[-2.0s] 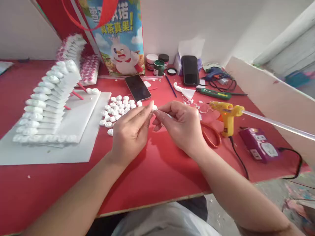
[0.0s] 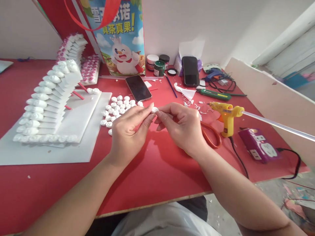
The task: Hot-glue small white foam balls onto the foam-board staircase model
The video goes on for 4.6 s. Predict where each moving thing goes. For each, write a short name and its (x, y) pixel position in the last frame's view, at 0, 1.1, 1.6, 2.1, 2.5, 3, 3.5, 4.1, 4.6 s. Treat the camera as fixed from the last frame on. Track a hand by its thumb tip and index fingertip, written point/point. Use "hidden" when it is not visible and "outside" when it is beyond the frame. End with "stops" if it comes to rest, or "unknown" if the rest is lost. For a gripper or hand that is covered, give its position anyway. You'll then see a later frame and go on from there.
right hand: (155, 111)/(156, 118) (152, 113)/(153, 118) (156, 112)/(155, 123) (150, 113)/(155, 122) (159, 104)/(154, 116) (152, 114)/(156, 120) (160, 115)/(161, 128) (154, 114)/(155, 123) (155, 108)/(157, 118)

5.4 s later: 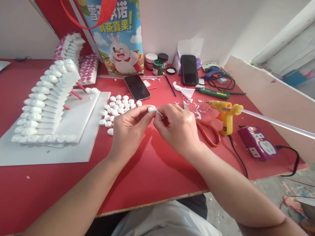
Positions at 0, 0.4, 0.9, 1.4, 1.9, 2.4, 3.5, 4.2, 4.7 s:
white rolled foam rosebud: (152, 109) (150, 113) (151, 114) (152, 116) (147, 113) (155, 116) (153, 119) (155, 116) (159, 117)
left hand: (156, 111)/(156, 109) (156, 115)/(152, 107) (156, 115)/(155, 113) (156, 117)/(156, 114) (152, 111)/(152, 117) (160, 117)/(157, 118) (158, 121)/(158, 121) (159, 118)/(157, 117) (163, 120)/(159, 116)
right hand: (159, 113)/(160, 122) (156, 116)/(156, 121) (159, 116)/(158, 121) (160, 117)/(157, 122) (166, 108)/(158, 108) (156, 117)/(159, 119) (151, 121)/(162, 118) (159, 99)/(167, 111) (225, 132)/(237, 144)

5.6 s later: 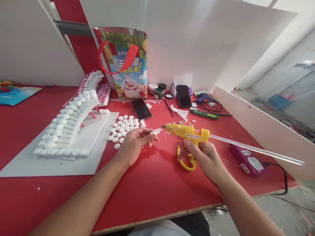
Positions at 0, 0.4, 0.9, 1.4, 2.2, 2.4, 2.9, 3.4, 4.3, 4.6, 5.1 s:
yellow hot glue gun: (190, 136) (182, 138) (182, 139) (184, 137) (183, 141) (183, 141) (185, 139) (183, 139) (198, 135) (222, 127) (217, 128)
right hand: (184, 139)/(182, 152) (176, 142)/(178, 157) (175, 143)/(181, 157) (177, 140)/(182, 156) (176, 145)/(182, 156) (176, 146)/(183, 157) (178, 145)/(189, 157) (177, 145)/(189, 157) (189, 139)/(190, 148) (212, 127)/(216, 136) (210, 131)/(219, 140)

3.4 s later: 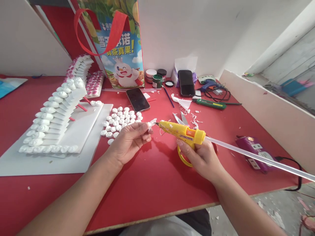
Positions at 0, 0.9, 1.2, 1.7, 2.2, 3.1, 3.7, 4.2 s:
white rolled foam rosebud: (151, 124) (152, 124) (154, 126) (155, 127) (156, 131) stops
yellow hot glue gun: (186, 134) (203, 129) (232, 119) (225, 120) (224, 119) stops
left hand: (152, 125)/(148, 129) (153, 126)/(149, 129) (153, 127)/(150, 132) (155, 130)/(153, 131) (163, 136)/(156, 132) (160, 132)/(156, 131) stops
right hand: (178, 141)/(192, 155) (192, 134)/(193, 144) (219, 119)/(223, 128) (216, 124)/(227, 133) (217, 136)/(227, 127) (162, 127)/(161, 126) (159, 126)/(163, 128) (160, 128)/(163, 128)

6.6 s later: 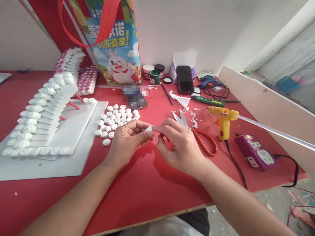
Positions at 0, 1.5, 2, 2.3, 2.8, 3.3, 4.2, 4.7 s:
white rolled foam rosebud: (149, 130) (147, 123) (146, 124) (147, 124) (148, 129) (149, 132) (148, 129) (150, 129)
left hand: (156, 131)/(150, 130) (149, 125)/(147, 122) (149, 123)/(150, 122) (146, 123)/(147, 125) (149, 126)/(150, 129) (150, 129)/(151, 134) (150, 129)/(151, 126) (152, 130)/(153, 128)
right hand: (161, 137)/(150, 134) (155, 140)/(147, 131) (158, 138)/(147, 133) (161, 130)/(148, 122) (162, 133)/(146, 128) (160, 135)/(150, 135) (161, 122)/(176, 134) (160, 129)/(156, 119)

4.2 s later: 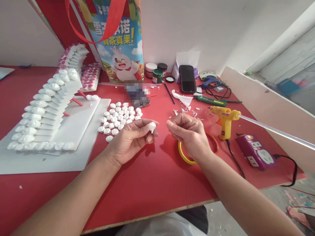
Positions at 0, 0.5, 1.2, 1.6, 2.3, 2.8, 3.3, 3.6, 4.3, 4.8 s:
left hand: (154, 126)/(155, 124) (157, 127)/(157, 125) (157, 126)/(156, 131) (157, 126)/(155, 127) (163, 129)/(158, 127) (163, 129)/(157, 127) (162, 129)/(158, 128) (162, 130)/(158, 129) (158, 129)/(156, 129) (159, 127)/(158, 126)
right hand: (165, 119)/(180, 132) (164, 127)/(161, 117) (166, 129)/(153, 129) (164, 133)/(153, 130) (164, 125)/(171, 132) (169, 123)/(163, 119) (166, 128)/(155, 129) (166, 128)/(154, 131) (166, 128)/(156, 129) (169, 122)/(166, 125)

